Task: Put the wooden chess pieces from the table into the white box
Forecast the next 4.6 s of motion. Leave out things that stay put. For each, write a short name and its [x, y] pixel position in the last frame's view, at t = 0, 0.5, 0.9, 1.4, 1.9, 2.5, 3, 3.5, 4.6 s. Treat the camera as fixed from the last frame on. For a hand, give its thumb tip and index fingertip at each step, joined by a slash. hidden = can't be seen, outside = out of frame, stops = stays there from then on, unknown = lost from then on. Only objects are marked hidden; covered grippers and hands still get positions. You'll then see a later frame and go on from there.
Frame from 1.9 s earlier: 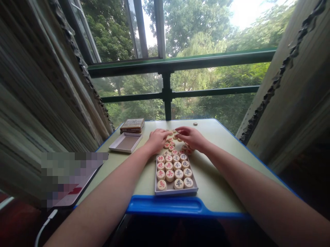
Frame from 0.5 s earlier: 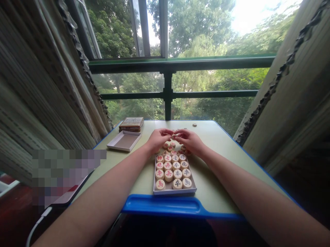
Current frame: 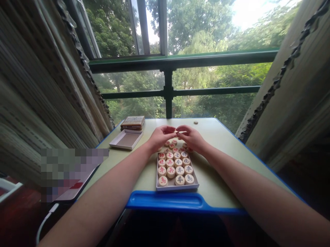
round wooden chess piece with red character: [176, 132] [176, 131] [174, 133] [174, 132] [175, 130] [175, 131] [175, 134] [176, 133] [168, 175]
left hand: [177, 134]/[176, 130] [176, 135]/[175, 129] [174, 131]/[173, 128] [174, 131]/[173, 128] [175, 133]/[174, 127] [175, 134]/[174, 127] [174, 137]/[174, 132] [166, 137]/[166, 133] [162, 146]/[167, 146]
right hand: [176, 133]/[176, 131] [176, 133]/[177, 132] [174, 135]/[177, 134] [174, 134]/[176, 133] [175, 131]/[178, 131] [174, 136]/[173, 131] [174, 139]/[175, 137] [176, 136]/[175, 133] [175, 181]/[173, 179]

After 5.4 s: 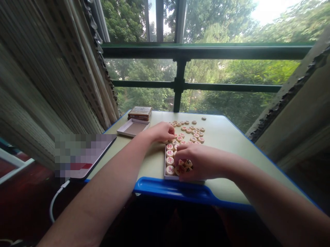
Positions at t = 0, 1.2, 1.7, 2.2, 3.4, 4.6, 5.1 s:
left hand: [173, 138]/[173, 139] [173, 138]/[173, 139] [173, 138]/[173, 139] [173, 137]/[172, 139] [174, 140]/[172, 137] [185, 129]/[183, 129] [184, 126]/[183, 127]
right hand: [184, 176]/[179, 170] [182, 169]/[176, 172] [183, 170]/[178, 173] [183, 169]/[181, 174] [186, 136]/[184, 138] [183, 132]/[184, 127] [184, 130]/[182, 123]

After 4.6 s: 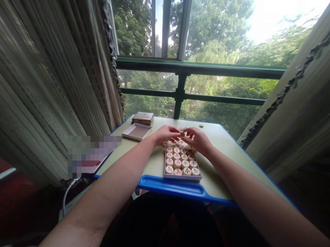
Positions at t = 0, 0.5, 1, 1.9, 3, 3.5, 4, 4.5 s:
round wooden chess piece with red character: [182, 134] [182, 132] [182, 133] [188, 139] [178, 166] stops
left hand: [184, 135]/[182, 135] [183, 133]/[182, 133] [183, 134]/[182, 133] [181, 135]/[180, 138] [166, 143]/[167, 144] stops
right hand: [182, 137]/[183, 133] [183, 136]/[181, 130] [182, 136]/[182, 132] [188, 141]/[187, 137] [178, 172]/[176, 165] stops

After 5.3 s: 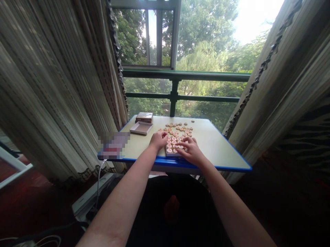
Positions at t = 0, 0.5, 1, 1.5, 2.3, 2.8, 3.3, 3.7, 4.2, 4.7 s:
left hand: [167, 135]/[168, 136] [167, 135]/[168, 137] [168, 136]/[168, 137] [167, 137]/[170, 136] [166, 137]/[169, 136] [166, 137]/[169, 137] [165, 135]/[166, 133] [164, 134]/[164, 131] stops
right hand: [177, 149]/[175, 145] [176, 149]/[175, 147] [176, 149]/[176, 145] [177, 151]/[178, 139] [186, 141]/[185, 136] [186, 142]/[184, 138] [187, 142]/[186, 139] [187, 143]/[185, 140] stops

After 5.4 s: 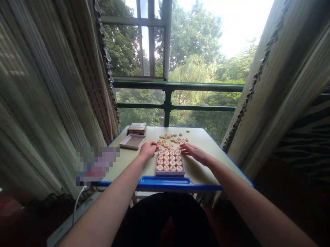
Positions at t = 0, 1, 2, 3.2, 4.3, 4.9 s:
left hand: [156, 146]/[158, 145] [168, 143]/[166, 148] [162, 140]/[165, 140] [156, 146]/[165, 137] [162, 143]/[166, 140] [157, 133]/[158, 134]
right hand: [183, 143]/[179, 147] [173, 145]/[171, 150] [176, 142]/[173, 139] [185, 145]/[180, 141] [182, 174]/[169, 146] [174, 162]/[168, 148]

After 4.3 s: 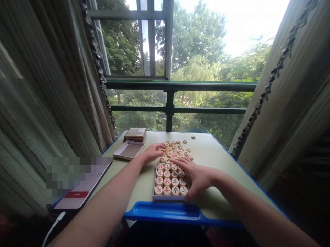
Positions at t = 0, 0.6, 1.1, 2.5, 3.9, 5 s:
white box of chess pieces: [172, 182] [168, 176] stops
printed tan cardboard box: [136, 134] [136, 134] [136, 134] [136, 134] [139, 131] [141, 124]
left hand: [162, 153]/[167, 149] [157, 141]/[158, 142] [156, 142]/[156, 142] [156, 144]/[157, 144] [132, 136]/[130, 135] [133, 128]/[132, 127]
right hand: [189, 202]/[171, 159] [178, 183]/[170, 161] [181, 190]/[170, 161] [187, 151]/[183, 152] [144, 139]/[141, 134] [151, 124]/[146, 119]

